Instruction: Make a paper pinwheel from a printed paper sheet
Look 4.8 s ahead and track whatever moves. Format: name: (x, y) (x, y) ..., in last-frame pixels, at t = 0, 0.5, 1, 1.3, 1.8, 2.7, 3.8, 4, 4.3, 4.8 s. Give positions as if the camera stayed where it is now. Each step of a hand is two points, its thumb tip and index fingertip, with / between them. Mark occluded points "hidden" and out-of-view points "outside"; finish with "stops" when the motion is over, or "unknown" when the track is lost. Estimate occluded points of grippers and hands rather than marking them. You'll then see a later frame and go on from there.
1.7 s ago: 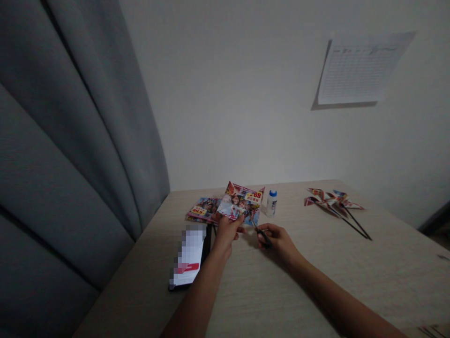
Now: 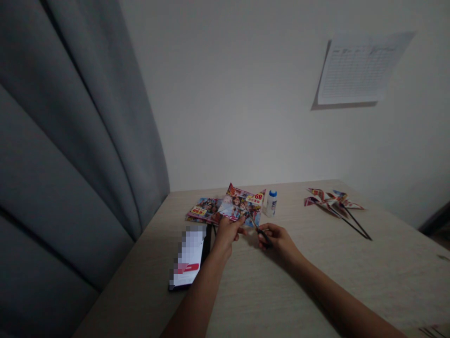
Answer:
colorful printed paper square: (243, 205) (243, 208) (245, 215) (246, 220) (246, 222) (251, 227) (256, 231) stops
black-handled scissors: (259, 230) (259, 231) (266, 234) (269, 236) (270, 235) (295, 221) (287, 216) (287, 216) (287, 216) (293, 218)
right hand: (258, 237)/(259, 232) (258, 237)/(259, 232) (264, 238)/(263, 236) (269, 242)/(267, 240) (276, 241)/(271, 238) (306, 226)/(296, 218) (289, 218)/(287, 217) (289, 217)/(287, 217) (289, 214)/(288, 215) (284, 212)/(281, 210)

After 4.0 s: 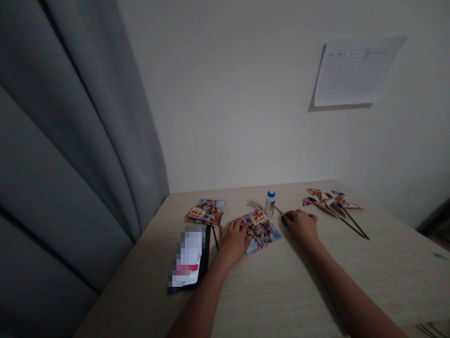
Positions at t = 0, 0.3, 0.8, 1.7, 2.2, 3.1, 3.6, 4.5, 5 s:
glue bottle with blue cap: (270, 204) (270, 204) (270, 204) (270, 203) (275, 201) (268, 211) (260, 212) (262, 210) (266, 210)
right hand: (287, 217)/(286, 217) (287, 214)/(286, 215) (282, 213)/(279, 211) (277, 214)/(266, 207) (281, 215)/(270, 202) (266, 215)/(266, 216) (258, 214)/(261, 216) (261, 215)/(264, 220) (265, 213)/(266, 216)

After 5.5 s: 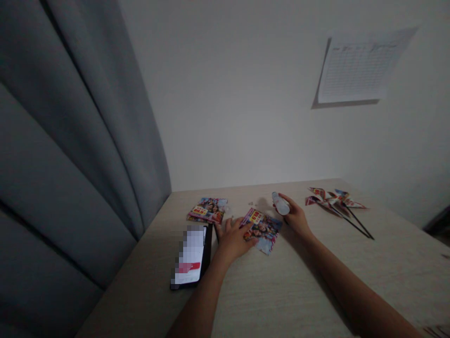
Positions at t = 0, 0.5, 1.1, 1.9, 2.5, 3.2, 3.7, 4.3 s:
right hand: (277, 210)/(278, 195) (287, 215)/(279, 195) (280, 209)/(272, 200) (276, 212)/(270, 201) (268, 243)/(266, 238) (269, 247)/(266, 237) (271, 241)/(265, 236) (267, 230)/(265, 231)

